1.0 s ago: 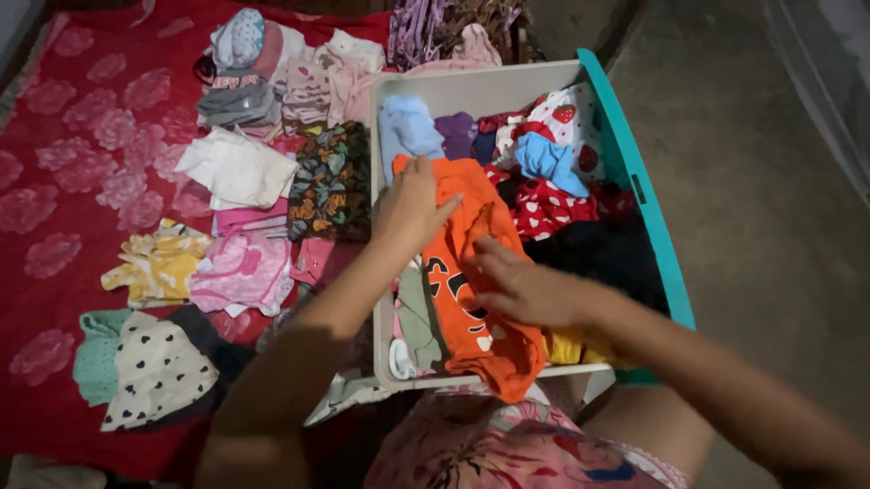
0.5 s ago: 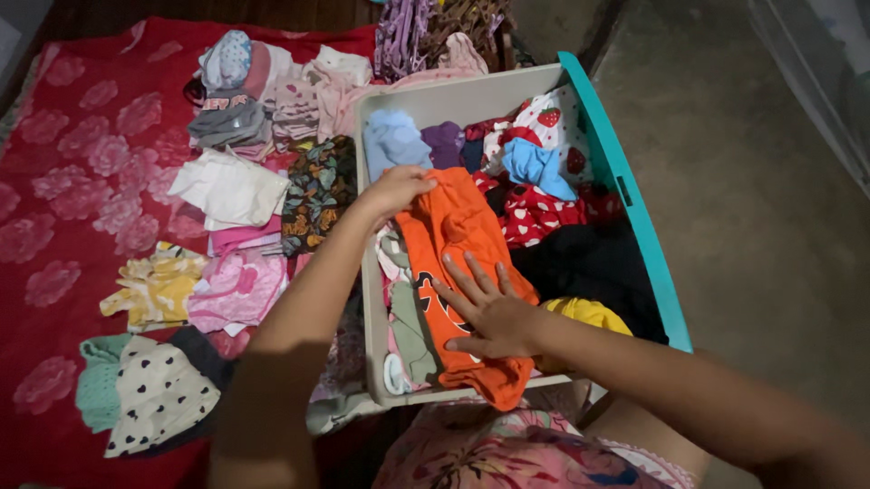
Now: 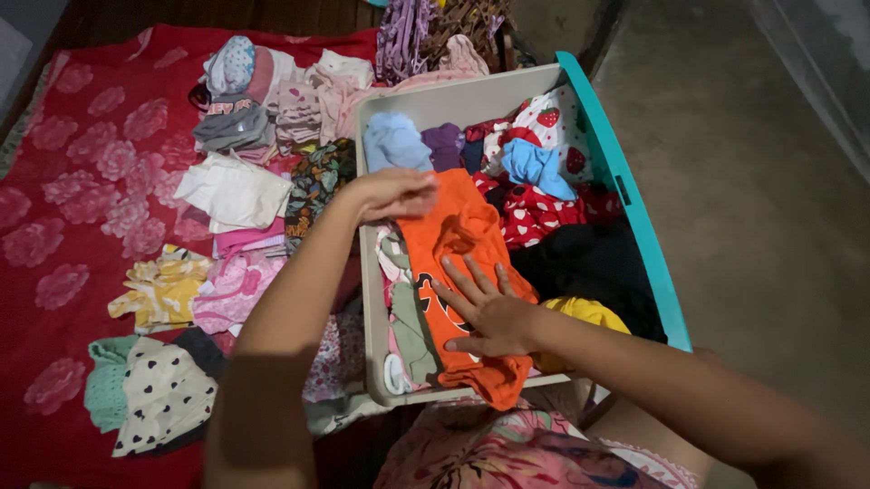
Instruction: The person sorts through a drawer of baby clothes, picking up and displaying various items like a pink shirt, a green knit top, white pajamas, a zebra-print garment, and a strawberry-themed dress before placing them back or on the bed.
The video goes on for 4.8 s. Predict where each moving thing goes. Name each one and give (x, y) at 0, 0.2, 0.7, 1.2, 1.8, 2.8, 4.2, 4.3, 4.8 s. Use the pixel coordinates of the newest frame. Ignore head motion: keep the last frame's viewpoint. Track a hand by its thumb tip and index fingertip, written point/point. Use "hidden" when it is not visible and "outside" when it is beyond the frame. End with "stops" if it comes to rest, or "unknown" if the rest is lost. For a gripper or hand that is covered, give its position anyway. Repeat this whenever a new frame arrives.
left hand: (430, 172)/(437, 187) (458, 183)/(444, 206) (426, 207)/(425, 202) (389, 147)/(398, 148) (437, 192)/(421, 175) (422, 119)/(415, 126) (454, 198)/(452, 191) (449, 187)/(446, 189) (410, 147)/(415, 147)
right hand: (449, 349)/(438, 284) (447, 349)/(436, 282) (440, 289)/(434, 275) (440, 283)/(440, 277) stops

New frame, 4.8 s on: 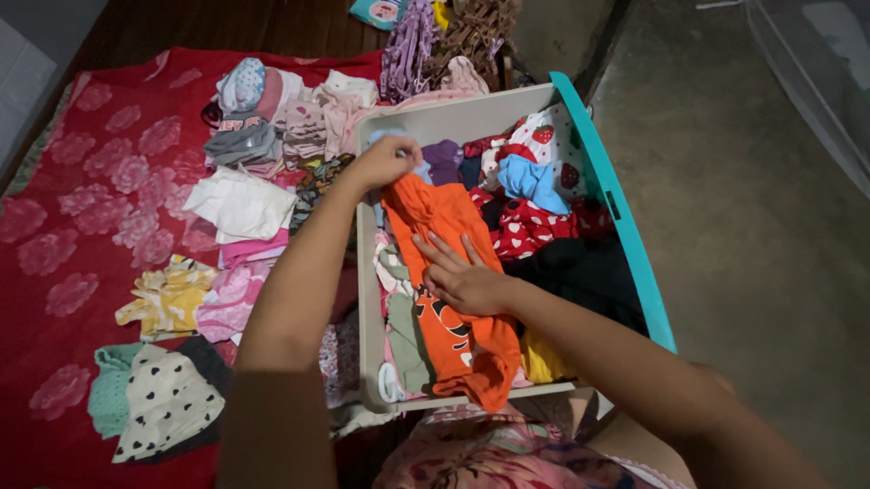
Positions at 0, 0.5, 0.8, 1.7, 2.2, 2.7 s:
left hand: (409, 161)/(414, 161) (452, 244)/(446, 218) (410, 192)/(408, 184) (402, 151)/(401, 157) (410, 145)/(415, 137) (410, 288)/(456, 232)
right hand: (435, 292)/(435, 287) (434, 297)/(432, 289) (433, 292)/(433, 287) (433, 289)/(432, 284) (434, 294)/(435, 289) (508, 303)/(484, 279)

